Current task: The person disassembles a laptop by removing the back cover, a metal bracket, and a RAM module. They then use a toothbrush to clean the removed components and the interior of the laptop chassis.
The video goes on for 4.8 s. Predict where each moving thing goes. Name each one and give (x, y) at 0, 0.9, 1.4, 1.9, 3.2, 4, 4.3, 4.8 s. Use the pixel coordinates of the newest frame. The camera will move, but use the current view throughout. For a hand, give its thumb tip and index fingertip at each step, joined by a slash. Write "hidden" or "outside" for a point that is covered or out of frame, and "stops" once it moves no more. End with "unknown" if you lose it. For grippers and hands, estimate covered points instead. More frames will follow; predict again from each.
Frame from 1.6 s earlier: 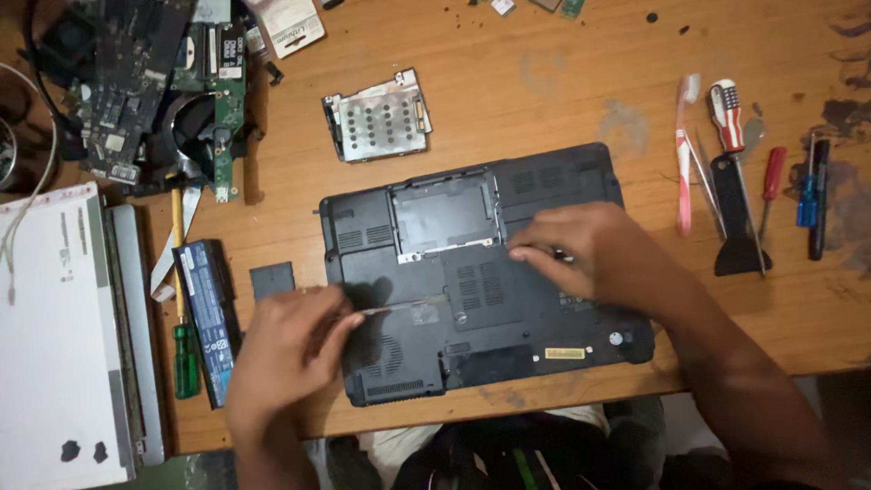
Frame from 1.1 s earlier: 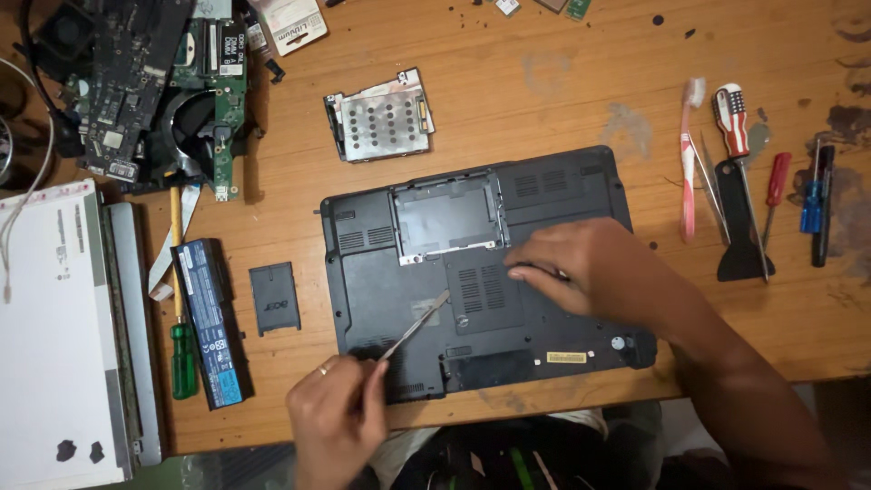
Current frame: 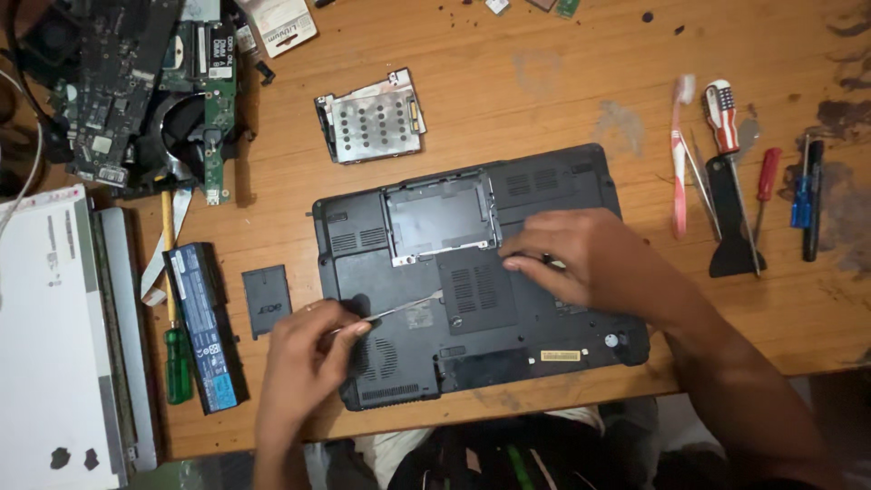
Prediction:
metal pry tool: (381, 314) (415, 288) (382, 280) (374, 263) (377, 255) (380, 249) (311, 213) (203, 157)
square vented RAM cover: (476, 294) (477, 288) (479, 291) (476, 288) (487, 221) (450, 236) (358, 182) (271, 175)
left hand: (363, 325)/(353, 328) (403, 295)/(392, 289) (445, 321)/(424, 273) (450, 314)/(427, 259) (416, 241)/(406, 239) (412, 253)/(405, 222) (310, 188)/(307, 179) (214, 163)/(211, 148)
right hand: (511, 267)/(510, 253) (470, 336)/(446, 249) (477, 341)/(443, 241) (480, 346)/(439, 245) (540, 206)/(535, 196) (493, 299)/(489, 286) (498, 249)/(498, 233) (512, 214)/(516, 204)

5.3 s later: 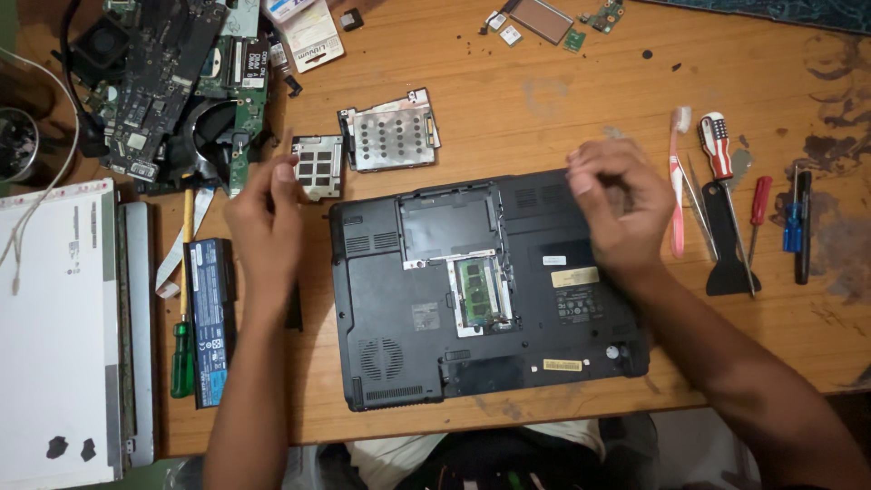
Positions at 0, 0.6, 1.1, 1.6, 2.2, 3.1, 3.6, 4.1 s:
metal pry tool: (284, 170) (483, 237) (707, 167) (704, 193) (690, 192) hidden hidden hidden
flag-patterned screwdriver: (720, 165) (720, 165) hidden hidden (720, 159) (771, 109) (743, 120) (716, 136)
left hand: (285, 168)/(296, 161) (432, 262)/(458, 230) (449, 263)/(459, 250) (456, 262)/(457, 247) (458, 262)/(454, 246) (457, 266)/(455, 250) (452, 262)/(449, 246) (450, 261)/(449, 247)
right hand: (576, 176)/(577, 172) (526, 239)/(523, 210) (768, 138)/(734, 141) (680, 139)/(693, 147) (713, 162)/(747, 171) (730, 131)/(712, 112) (700, 139)/(689, 125) (657, 160)/(668, 115)

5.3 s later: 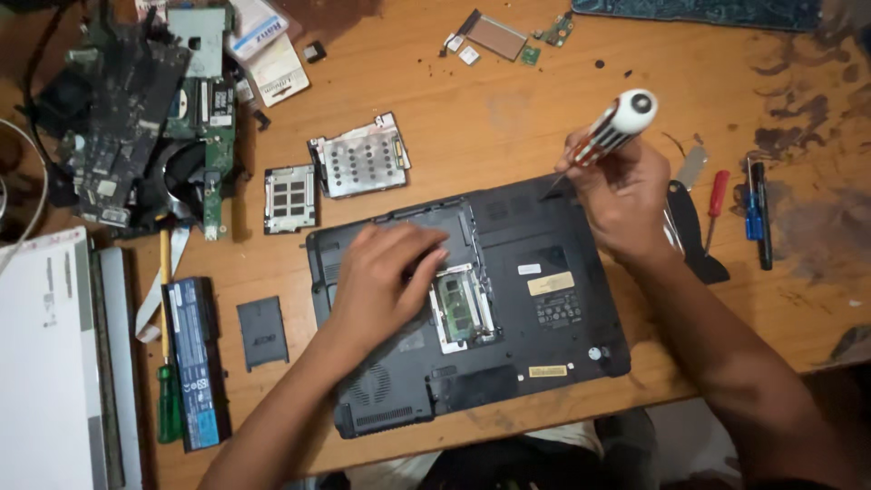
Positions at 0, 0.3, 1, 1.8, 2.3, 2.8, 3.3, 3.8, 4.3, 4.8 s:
flag-patterned screwdriver: (599, 143) (620, 132) (601, 136) (611, 129) (622, 134) (613, 117) (606, 130) (604, 132) (591, 122) (600, 125)
left hand: (442, 254)/(441, 236) (552, 194)/(558, 163) (556, 177)/(552, 168) (560, 175)/(558, 164) (565, 176)/(550, 165) (564, 174)/(572, 158) (570, 185)/(557, 175) (566, 183)/(557, 165) (572, 177)/(543, 171) (567, 185)/(551, 173)
right hand: (573, 160)/(579, 153) (584, 160)/(593, 152) (567, 164)/(585, 144) (599, 155)/(597, 133) (572, 168)/(583, 151) (594, 137)/(579, 137) (576, 152)/(572, 159) (564, 169)/(574, 147) (569, 166)/(573, 146) (583, 156)/(574, 143)

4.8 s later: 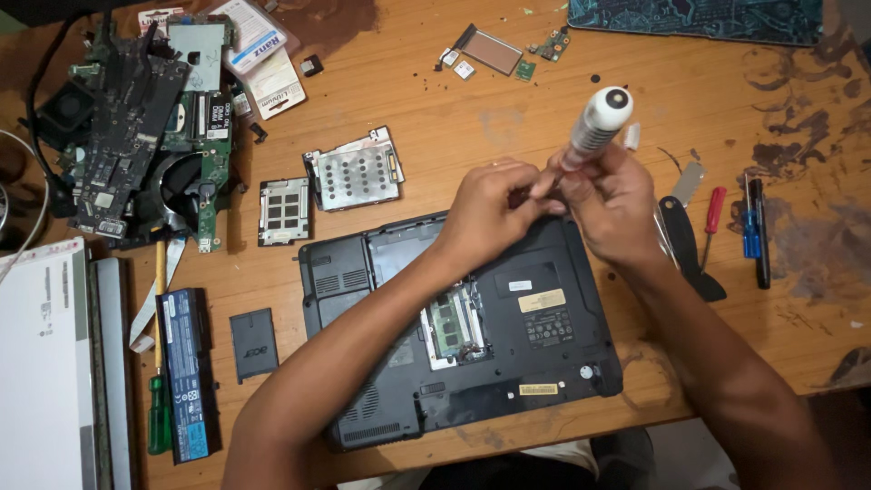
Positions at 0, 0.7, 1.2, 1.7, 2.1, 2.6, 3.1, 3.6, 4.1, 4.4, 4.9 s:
metal pry tool: hidden hidden hidden hidden hidden (640, 207) (640, 207) (640, 207) (608, 180) (582, 207) (574, 214)
flag-patterned screwdriver: (582, 147) (587, 145) (597, 142) (591, 150) (570, 167) (732, 56) (689, 133) (675, 138) stops
left hand: (553, 206)/(537, 194) (552, 203)/(547, 191) (563, 206)/(537, 193) (553, 206)/(536, 193) (557, 210)/(532, 197) (522, 165)/(498, 171) (454, 134)/(441, 138) (428, 197)/(411, 198) (444, 227)/(415, 215) (453, 248)/(423, 213) (457, 253)/(425, 216)
right hand: (567, 178)/(557, 165) (564, 171)/(562, 168) (561, 173)/(571, 163) (564, 182)/(552, 184) (554, 183)/(554, 182) (734, 113)/(744, 117) (700, 153)/(719, 153) (626, 162)/(646, 179) (592, 167)/(588, 155) (573, 210)/(572, 201) (567, 218)/(567, 212)

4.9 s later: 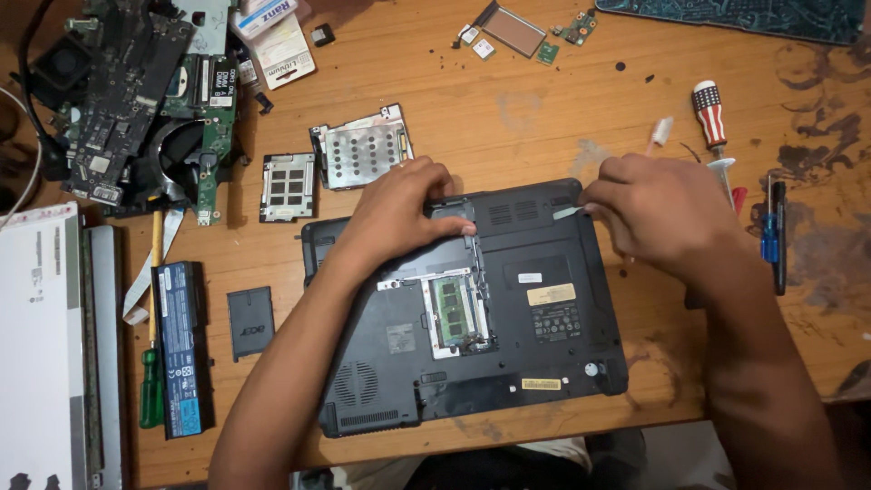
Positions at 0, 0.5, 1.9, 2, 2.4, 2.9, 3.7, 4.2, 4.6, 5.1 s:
metal pry tool: (602, 204) hidden hidden hidden hidden (595, 176) (582, 174) (629, 175) (644, 149) (622, 110)
narrow vented cover: (521, 212) (521, 212) (522, 211) (525, 195) (511, 196) (468, 132) (452, 149) stops
left hand: (472, 237)/(441, 196) (473, 236)/(445, 193) (473, 235)/(476, 187) (476, 238)/(475, 190) (478, 220)/(474, 200) (446, 166)/(442, 160) (438, 157)/(426, 165) (432, 166)/(417, 171) (400, 250)/(389, 250) (205, 208)/(229, 217)
right hand: (591, 208)/(590, 201) (588, 221)/(593, 228) (565, 212)/(547, 193) (563, 188)/(560, 180) (547, 190)/(546, 181) (568, 172)/(566, 141) (563, 170)/(556, 157) (642, 164)/(622, 143) (628, 120)/(631, 115) (609, 126)/(618, 130)

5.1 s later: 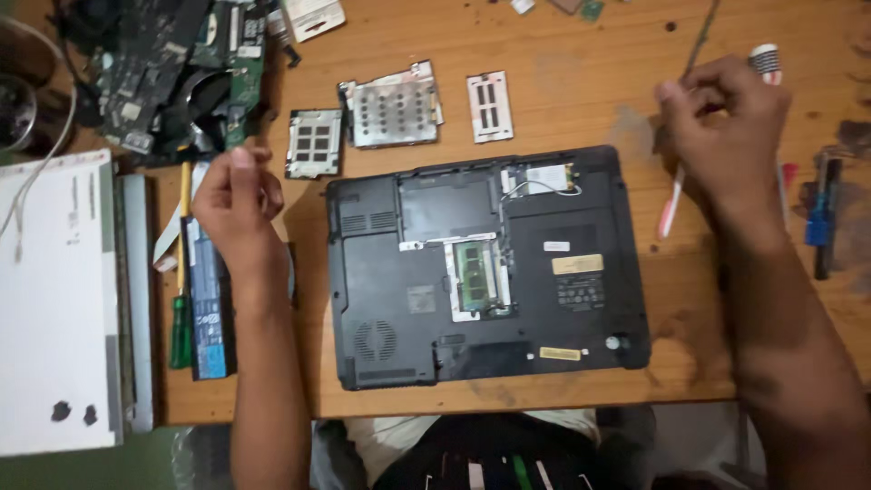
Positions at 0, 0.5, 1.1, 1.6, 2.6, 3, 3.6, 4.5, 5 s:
metal pry tool: (691, 68) (688, 150) (683, 264) (676, 271) (703, 238) (700, 245) (708, 278) (698, 287) (686, 297)
pink and white toothbrush: (682, 170) (682, 170) (682, 170) (702, 178) (662, 178) (660, 178) (709, 166) (700, 162) (700, 162)
left hand: (242, 151)/(264, 163) (263, 145)/(281, 165) (323, 157)/(332, 169) (325, 156)/(335, 165) (331, 159)/(337, 163) (335, 162)/(338, 163) stops
right hand: (669, 89)/(679, 93) (653, 133)/(646, 142) (653, 241)/(647, 216) (648, 256)/(638, 229) (657, 241)/(653, 205) (649, 247)/(648, 211) (660, 282)/(655, 243) (643, 290)/(654, 251) (640, 291)/(647, 261)

